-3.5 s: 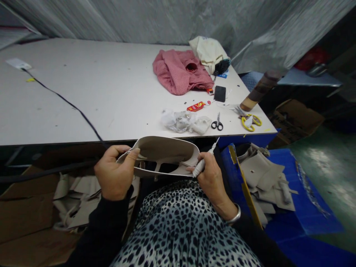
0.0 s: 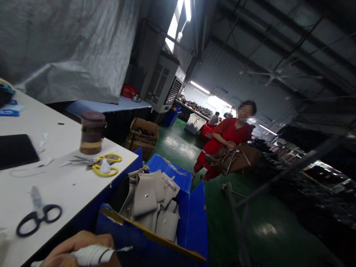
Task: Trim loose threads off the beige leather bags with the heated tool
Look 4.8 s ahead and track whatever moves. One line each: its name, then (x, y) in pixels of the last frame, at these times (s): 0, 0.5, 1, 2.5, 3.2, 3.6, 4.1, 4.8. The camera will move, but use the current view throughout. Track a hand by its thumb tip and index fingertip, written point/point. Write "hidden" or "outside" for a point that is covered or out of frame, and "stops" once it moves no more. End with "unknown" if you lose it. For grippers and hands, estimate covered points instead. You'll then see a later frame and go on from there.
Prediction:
white heated trimming tool: hidden hidden (97, 241) (38, 253) outside (47, 252) (25, 255) outside

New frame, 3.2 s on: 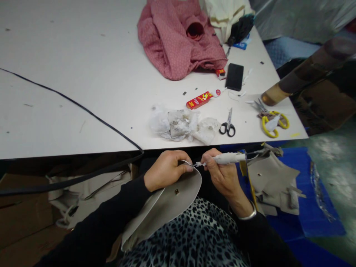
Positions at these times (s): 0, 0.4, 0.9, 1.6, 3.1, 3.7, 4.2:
white heated trimming tool: (225, 159) (246, 154) (234, 143) (242, 151) (209, 145) (234, 166) (189, 196)
beige leather bag: (164, 204) (163, 201) (139, 199) (159, 202) (155, 211) (159, 226) outside
left hand: (192, 169)/(192, 170) (188, 161)/(186, 164) (176, 140)/(169, 140) (186, 156)/(182, 155) (184, 161)/(180, 159) (181, 164)/(178, 166) (174, 183)/(176, 184)
right hand: (205, 155)/(202, 165) (229, 143)/(219, 149) (218, 135)/(216, 138) (216, 142)/(212, 147) (193, 142)/(189, 151) (211, 154)/(203, 146) (166, 201)/(176, 184)

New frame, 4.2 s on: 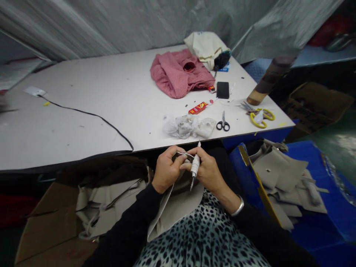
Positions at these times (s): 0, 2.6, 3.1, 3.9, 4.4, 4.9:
white heated trimming tool: (196, 163) hidden hidden (184, 189) (199, 173) (205, 180)
beige leather bag: (176, 200) hidden hidden (282, 149) stops
beige leather bag: hidden hidden hidden (145, 179) (168, 174) (174, 172)

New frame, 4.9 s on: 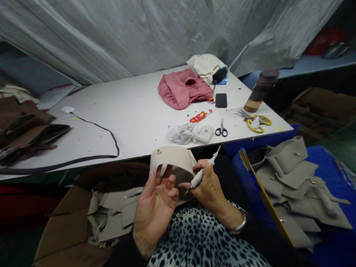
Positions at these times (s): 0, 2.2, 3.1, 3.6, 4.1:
white heated trimming tool: (199, 177) hidden hidden (240, 146) (224, 133)
beige leather bag: (172, 169) (146, 215) (153, 205) (177, 188) (185, 176)
left hand: (153, 173)/(161, 166) (172, 195)/(188, 184) (174, 163)/(174, 162) (191, 157)/(191, 159) (194, 155)/(195, 160)

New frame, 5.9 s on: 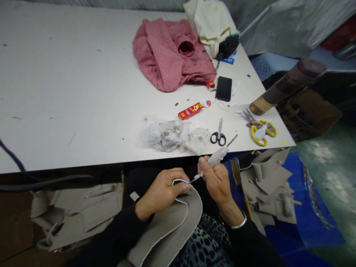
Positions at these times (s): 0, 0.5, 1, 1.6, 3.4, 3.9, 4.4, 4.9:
white heated trimming tool: (216, 158) (224, 156) (219, 161) (207, 162) (272, 139) (265, 135) (245, 147) (216, 164)
beige leather bag: (170, 226) (142, 217) (147, 225) (146, 229) hidden hidden (168, 200) (165, 210)
small white scrap: (260, 132) (260, 132) (260, 132) (260, 132) (260, 132) (262, 128) (241, 138) (212, 151)
left hand: (190, 185)/(189, 190) (165, 163)/(161, 166) (167, 168)/(164, 170) (171, 175)/(168, 176) unknown
right hand: (203, 157)/(201, 174) (206, 148)/(205, 151) (201, 152)/(201, 155) (184, 163)/(182, 169) (271, 127)/(274, 127) (258, 127)/(268, 128) unknown

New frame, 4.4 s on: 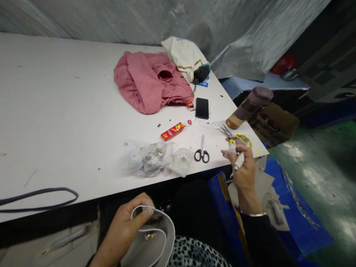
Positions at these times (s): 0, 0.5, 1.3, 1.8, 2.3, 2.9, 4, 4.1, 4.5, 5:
white heated trimming tool: (227, 163) (201, 186) (198, 184) (198, 184) (199, 184) (200, 184) (247, 153) (245, 154) (247, 154) (263, 172)
beige leather bag: (151, 241) (148, 255) (144, 256) (145, 255) (145, 256) (145, 256) (150, 236) (149, 241) outside outside
small white scrap: (222, 154) (196, 173) (193, 172) (193, 171) (194, 172) (194, 172) (242, 146) stops
left hand: (156, 205)/(151, 215) (154, 209)/(150, 217) (151, 209)/(148, 218) (151, 209)/(148, 216) (152, 209)/(149, 218) (152, 209)/(149, 217) (154, 206)/(149, 213) (154, 206)/(149, 213) (156, 212)/(157, 196) (140, 211)/(141, 214)

